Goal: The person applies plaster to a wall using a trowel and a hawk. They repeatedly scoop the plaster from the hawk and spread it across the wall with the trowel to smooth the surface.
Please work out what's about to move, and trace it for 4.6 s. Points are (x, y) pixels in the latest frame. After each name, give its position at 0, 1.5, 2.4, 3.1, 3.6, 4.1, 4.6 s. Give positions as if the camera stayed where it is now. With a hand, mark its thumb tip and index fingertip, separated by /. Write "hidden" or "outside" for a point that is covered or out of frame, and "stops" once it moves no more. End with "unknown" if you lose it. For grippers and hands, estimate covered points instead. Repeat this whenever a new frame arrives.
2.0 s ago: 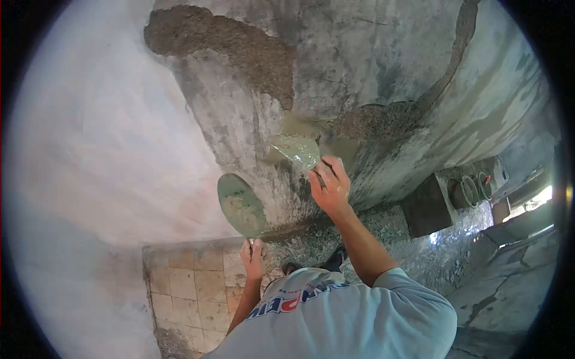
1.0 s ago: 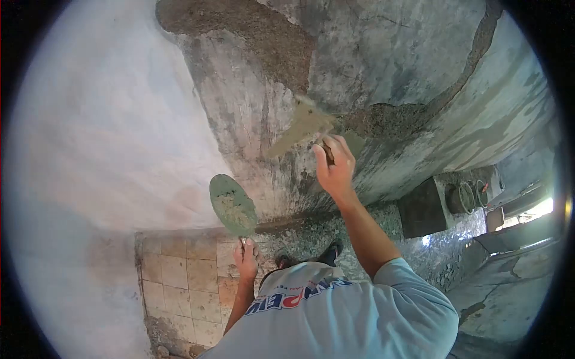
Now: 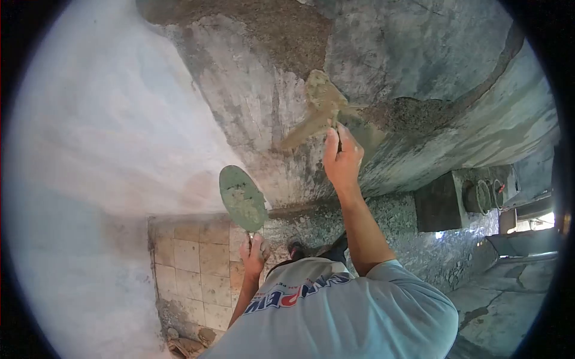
large oval-bladed trowel (hawk): (243, 200) (253, 192) (249, 200) (239, 210) (237, 210) (244, 207) (249, 204)
small pointed trowel: (326, 96) (318, 124) (325, 105) (330, 111) (324, 71) (350, 100) (328, 90)
left hand: (257, 235)/(257, 237) (264, 226)/(265, 233) (262, 236)/(263, 242) (254, 245)/(256, 251) (252, 244)/(253, 248) (256, 241)/(257, 246) (261, 238)/(262, 244)
right hand: (333, 132)/(333, 128) (333, 146)/(317, 151) (338, 139)/(325, 141) (329, 140)/(329, 140) (340, 102)/(336, 100) (342, 134)/(337, 139) (325, 124)/(319, 121)

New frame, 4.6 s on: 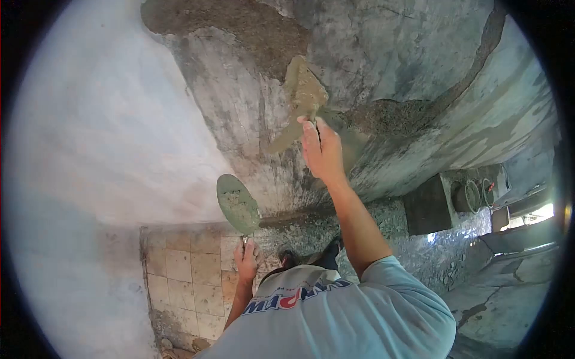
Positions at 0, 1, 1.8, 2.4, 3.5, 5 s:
large oval-bladed trowel (hawk): (238, 206) (234, 208) (230, 208) (231, 198) (232, 200) (213, 218)
small pointed trowel: (309, 94) (305, 117) (306, 108) (292, 119) (306, 118) (306, 93)
left hand: (251, 239)/(251, 245) (248, 241)/(249, 246) (243, 241)/(245, 248) (244, 231)/(246, 236) (245, 232)/(247, 237) (231, 249)/(233, 255)
right hand: (307, 126)/(302, 124) (306, 140)/(297, 147) (304, 142)/(306, 149) (296, 147)/(308, 156) (312, 143)/(320, 137) (315, 131)/(316, 128)

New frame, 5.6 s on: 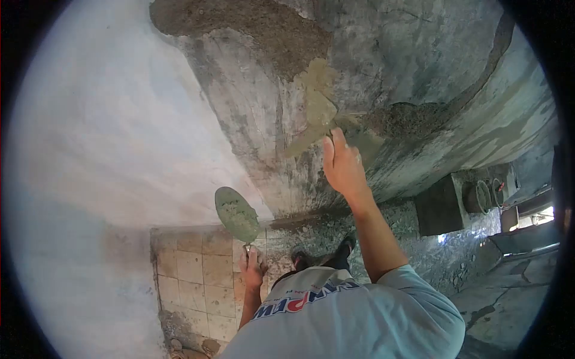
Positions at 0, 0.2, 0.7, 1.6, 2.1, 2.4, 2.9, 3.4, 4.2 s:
large oval-bladed trowel (hawk): (237, 216) (239, 214) (245, 213) (237, 207) (242, 212) (247, 211) (238, 210) (249, 207) (262, 212)
small pointed trowel: (321, 110) (325, 129) (323, 101) (324, 129) (326, 153) (315, 113) (326, 100) (336, 143) (327, 106)
left hand: (253, 247)/(254, 255) (254, 246)/(256, 254) (260, 245)/(261, 250) (252, 238)/(255, 245) (255, 245)/(258, 252) (257, 245)/(260, 250) (252, 243)/(253, 248) (261, 242)/(260, 247) (277, 248)/(278, 255)
right hand: (326, 140)/(332, 129) (329, 157)/(335, 149) (344, 127)/(355, 124) (328, 154)/(335, 150) (329, 179)/(334, 170) (335, 140)/(339, 131) (336, 135)/(343, 126) (340, 169)/(347, 161) (335, 138)/(338, 130)

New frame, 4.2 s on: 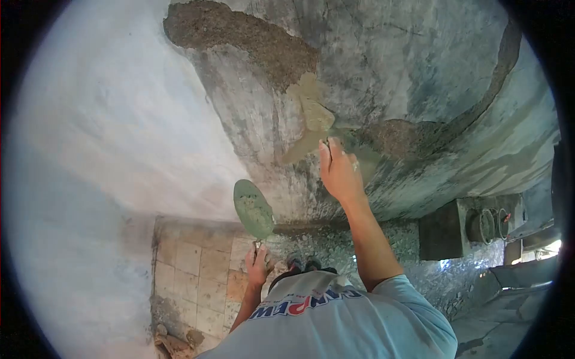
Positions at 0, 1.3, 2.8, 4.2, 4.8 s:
large oval-bladed trowel (hawk): (254, 211) (272, 219) (297, 219) (289, 226) (286, 219)
small pointed trowel: (318, 118) (319, 100) (322, 215) (326, 184) (318, 209)
left hand: (262, 246)/(263, 253) (281, 255)/(280, 262) (289, 245)/(293, 256) (278, 256)/(282, 268) (282, 248)/(289, 260)
right hand: (322, 148)/(328, 141) (321, 130)/(325, 123) (344, 224)/(340, 230) (351, 191)/(348, 188) (335, 226)/(332, 217)

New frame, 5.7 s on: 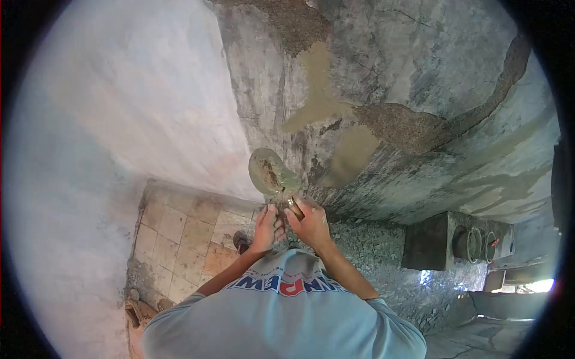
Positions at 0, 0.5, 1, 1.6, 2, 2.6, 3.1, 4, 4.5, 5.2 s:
large oval-bladed trowel (hawk): (266, 171) (254, 185) (226, 187) (222, 184) (226, 191) (222, 193) (229, 191) (217, 193) stops
small pointed trowel: (286, 181) (312, 157) (306, 123) (355, 116) (318, 144) (312, 140) (304, 136) (306, 140) (299, 139) (302, 149)
left hand: (271, 204)/(276, 215) (255, 216)/(262, 225) (232, 215)/(240, 223) (227, 213)/(234, 220) (231, 218)/(239, 229) (228, 223)/(236, 230) (234, 220)/(241, 228) (225, 223)/(231, 233) stops
right hand: (289, 212)/(295, 197) (316, 172)/(319, 163) (323, 136)/(330, 135) (374, 129)/(378, 134) (330, 165)/(335, 160) (321, 159)/(324, 156) (314, 153)/(319, 149) (308, 161)/(315, 157) (303, 156)/(309, 153) (304, 166)/(310, 163)

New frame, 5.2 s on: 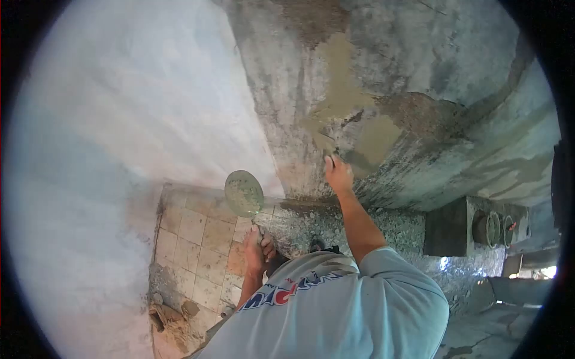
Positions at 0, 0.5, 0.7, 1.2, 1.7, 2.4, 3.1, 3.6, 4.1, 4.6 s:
large oval-bladed trowel (hawk): (244, 195) (239, 197) (240, 198) (247, 191) (244, 192) (238, 198) (265, 183) (256, 172) (237, 168) (245, 162)
small pointed trowel: (323, 143) (314, 130) (308, 137) (322, 125) (328, 120) (314, 146) (336, 148) (324, 116) (298, 149) (312, 127)
left hand: (253, 226)/(261, 235) (250, 226)/(255, 235) (251, 227)/(257, 235) (255, 221)/(262, 231) (253, 222)/(260, 231) (249, 227)/(256, 235) (267, 216)/(273, 225) (256, 202)/(260, 212) (235, 198)/(239, 208) (243, 190)/(247, 198)
right hand: (327, 160)/(332, 156) (321, 148)/(324, 143) (316, 155)/(320, 152) (330, 145)/(335, 143) (335, 143)/(339, 138) (322, 162)/(326, 156) (339, 169)/(344, 161) (323, 138)/(335, 136) (303, 166)/(312, 167) (319, 144)/(329, 150)

